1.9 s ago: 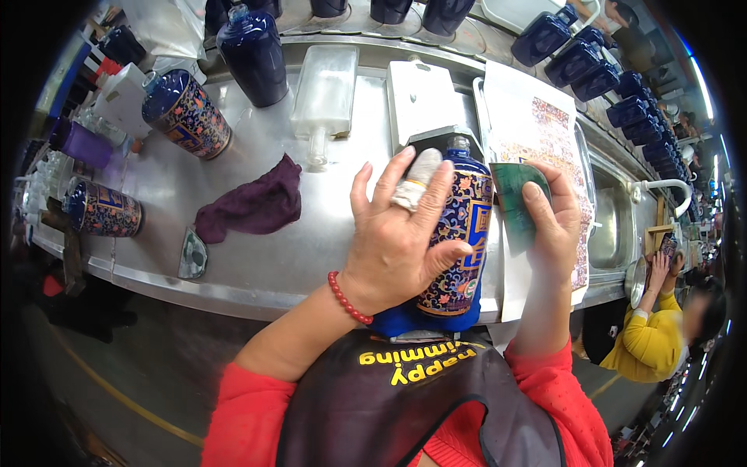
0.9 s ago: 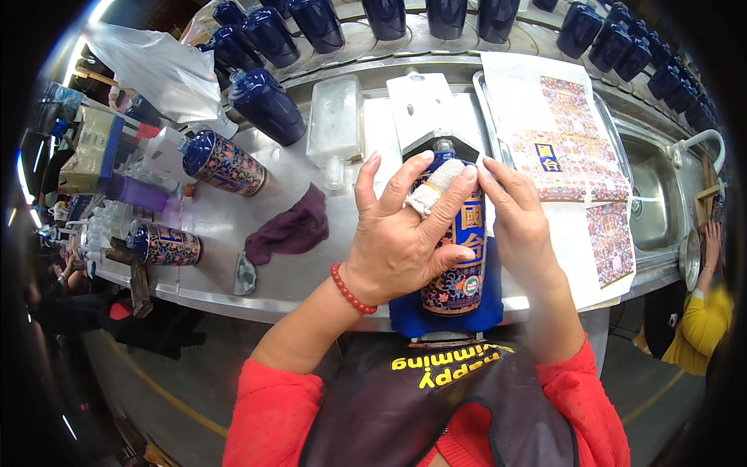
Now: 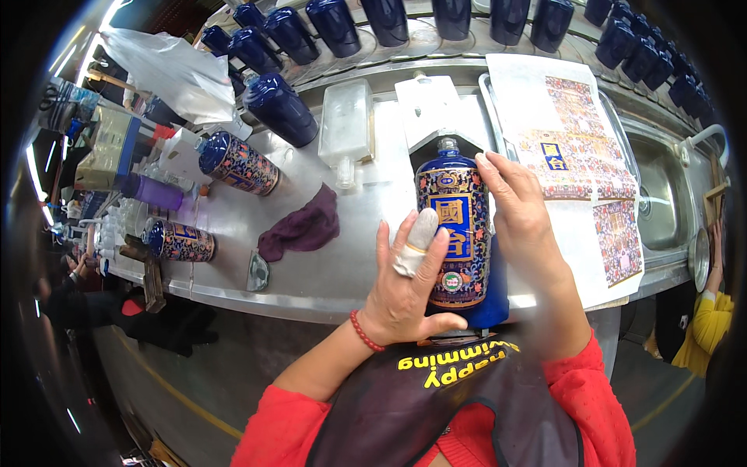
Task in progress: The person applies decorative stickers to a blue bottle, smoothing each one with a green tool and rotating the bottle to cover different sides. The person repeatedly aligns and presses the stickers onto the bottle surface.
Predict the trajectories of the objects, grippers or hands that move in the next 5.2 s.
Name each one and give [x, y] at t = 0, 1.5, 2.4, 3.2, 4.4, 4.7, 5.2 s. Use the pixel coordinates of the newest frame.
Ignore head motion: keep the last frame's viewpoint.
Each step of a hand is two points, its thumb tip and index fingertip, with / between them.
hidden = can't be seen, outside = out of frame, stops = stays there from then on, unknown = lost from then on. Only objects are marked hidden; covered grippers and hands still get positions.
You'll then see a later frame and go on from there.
green squeegee card: hidden hidden hidden [533, 227] [519, 235] [523, 236] [504, 228]
left hand: [467, 320]/[440, 227] [462, 324]/[445, 250] [447, 294]/[444, 240] [460, 267]/[444, 191] [464, 305]/[448, 234] [456, 296]/[459, 254] [463, 298]/[458, 252]
right hand: [508, 204]/[482, 159] [497, 277]/[489, 242] [476, 280]/[486, 231] [501, 234]/[515, 175] [524, 220]/[522, 201] [526, 223]/[523, 203] [508, 219]/[511, 191]

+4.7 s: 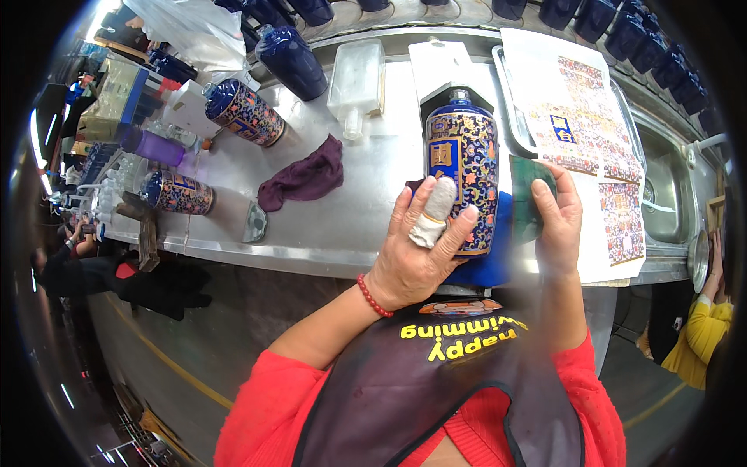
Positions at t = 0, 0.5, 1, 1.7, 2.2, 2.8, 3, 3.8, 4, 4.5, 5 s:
green squeegee card: [530, 196] [512, 184] hidden hidden hidden [504, 204] stops
left hand: [459, 253]/[466, 205] [466, 256]/[465, 202] [470, 267]/[460, 197] [465, 271]/[455, 202] [455, 255]/[475, 227] [455, 273]/[452, 217] [453, 252]/[445, 189] [479, 191]/[469, 126] [473, 193]/[462, 120] [468, 255]/[453, 168] [477, 212]/[467, 131]
right hand: [534, 183]/[532, 164] [517, 174]/[520, 148] [507, 191]/[477, 156] [501, 251]/[476, 224] [513, 245]/[494, 217] [495, 232]/[477, 198] [491, 224]/[474, 191] [501, 197]/[479, 156] [502, 201]/[478, 159] [498, 221]/[478, 181] [497, 228]/[475, 189]

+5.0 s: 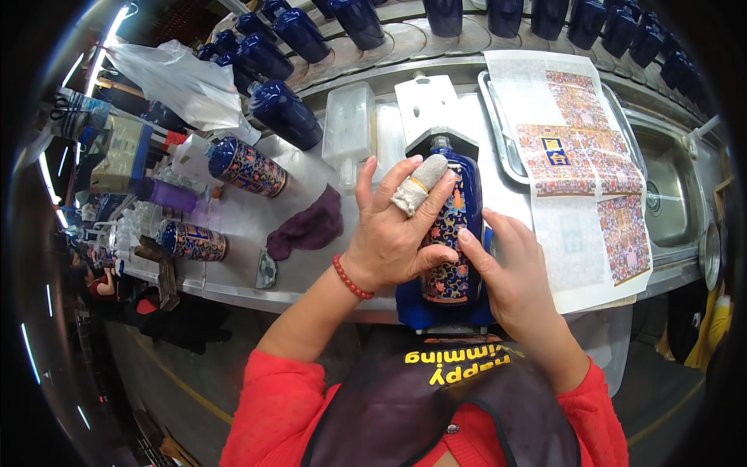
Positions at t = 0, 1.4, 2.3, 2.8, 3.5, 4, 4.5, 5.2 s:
green squeegee card: [488, 238] [479, 262] [479, 199] [514, 201] hidden hidden [495, 198] [465, 325]
left hand: [462, 259]/[450, 178] [450, 297]/[446, 259] [448, 292]/[465, 275] [442, 275]/[445, 200] [430, 229]/[420, 165] [460, 246]/[440, 162] [463, 306]/[456, 245] [458, 298]/[433, 227]
right hand: [488, 268]/[462, 235] [484, 252]/[488, 225] [486, 182]/[484, 164] [514, 189]/[512, 173] [499, 199]/[460, 162] [521, 206]/[496, 160] [498, 210]/[494, 193] [493, 314]/[476, 307]

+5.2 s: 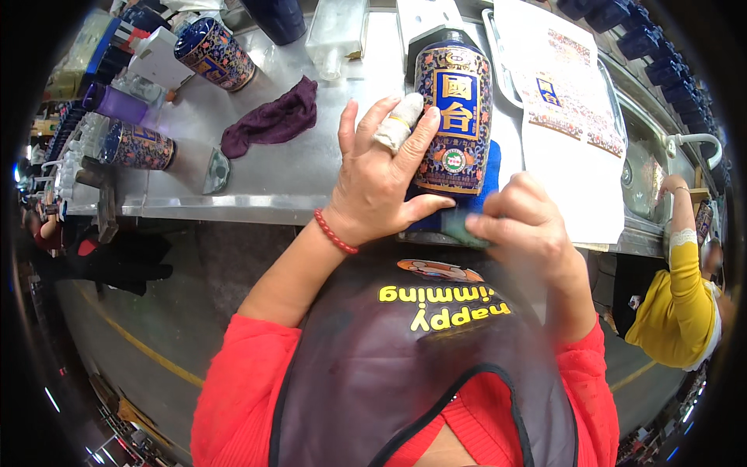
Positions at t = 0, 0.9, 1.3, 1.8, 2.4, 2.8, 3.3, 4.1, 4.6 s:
blue bottle with floral decal: [452, 114] [455, 114] [453, 112] [455, 114] [428, 112] [433, 116] [432, 113] [442, 118] [456, 111]
green squeegee card: [463, 228] [472, 201] [468, 206] [462, 220] [459, 161] [503, 127] [473, 137] [481, 123] [505, 105]
left hand: [450, 202]/[437, 114] [444, 199]/[433, 107] [441, 186]/[422, 98] [432, 200]/[410, 107] [424, 192]/[392, 109] [431, 197]/[404, 107] [428, 193]/[413, 107] [440, 201]/[435, 108] [455, 157]/[441, 64]
right hand: [490, 222]/[479, 206] [487, 221]/[478, 200] [482, 219]/[471, 205] [482, 231]/[472, 210] [460, 201]/[473, 198] [486, 130]/[493, 123] [487, 125]/[485, 124] [487, 112]/[487, 107] [508, 86]/[502, 84]

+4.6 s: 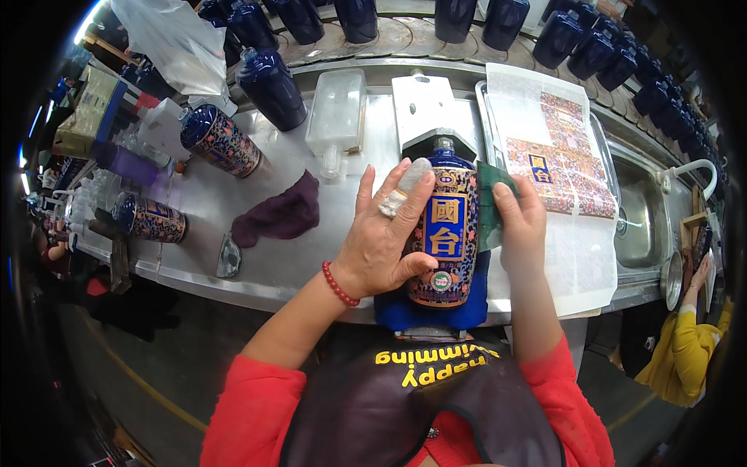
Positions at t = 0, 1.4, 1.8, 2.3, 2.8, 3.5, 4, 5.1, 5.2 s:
blue bottle with floral decal: [444, 228] [442, 219] [440, 221] [443, 223] [448, 219] [445, 212] [445, 210] [431, 224] [428, 224]
green squeegee card: [494, 204] hidden hidden hidden [454, 242] [467, 156] [429, 317] [504, 253] [503, 255]
left hand: [442, 273]/[430, 175] [452, 248]/[466, 177] [435, 227]/[442, 163] [403, 208]/[404, 164] [434, 295]/[403, 213] [447, 298]/[402, 211] [443, 296]/[399, 204] [434, 317]/[397, 226] [433, 320]/[396, 227]
right hand: [497, 185]/[492, 180] [506, 212]/[493, 168] [490, 213]/[472, 169] [495, 213]/[483, 170] [470, 238]/[465, 223] [457, 210]/[442, 188] [465, 288]/[442, 266] [499, 251]/[510, 233] [497, 255]/[508, 237]

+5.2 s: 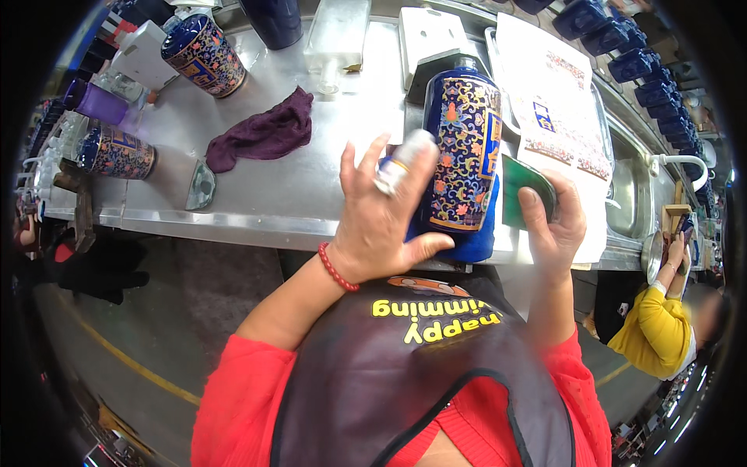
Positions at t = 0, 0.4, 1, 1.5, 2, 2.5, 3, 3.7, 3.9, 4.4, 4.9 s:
green squeegee card: [525, 191] [517, 196] [521, 195] [521, 199] [517, 200] [505, 196] [480, 234] [494, 222] [496, 223] [510, 208] [493, 188]
left hand: [453, 246]/[429, 147] [453, 241]/[440, 169] [461, 244]/[438, 169] [449, 234]/[445, 184] [450, 240]/[443, 188] [450, 242]/[439, 182] [437, 236]/[443, 195] [419, 236]/[433, 202] [425, 240]/[436, 206] [441, 237]/[450, 192] [450, 226]/[442, 152]
right hand: [520, 191]/[531, 176] [513, 193]/[518, 174] [513, 194]/[524, 180] [513, 198]/[525, 185] [511, 200]/[521, 190] [503, 206]/[508, 193] [483, 243]/[482, 237] [493, 226]/[498, 220] [495, 228]/[502, 222] [511, 205]/[512, 194] [501, 174]/[497, 166]

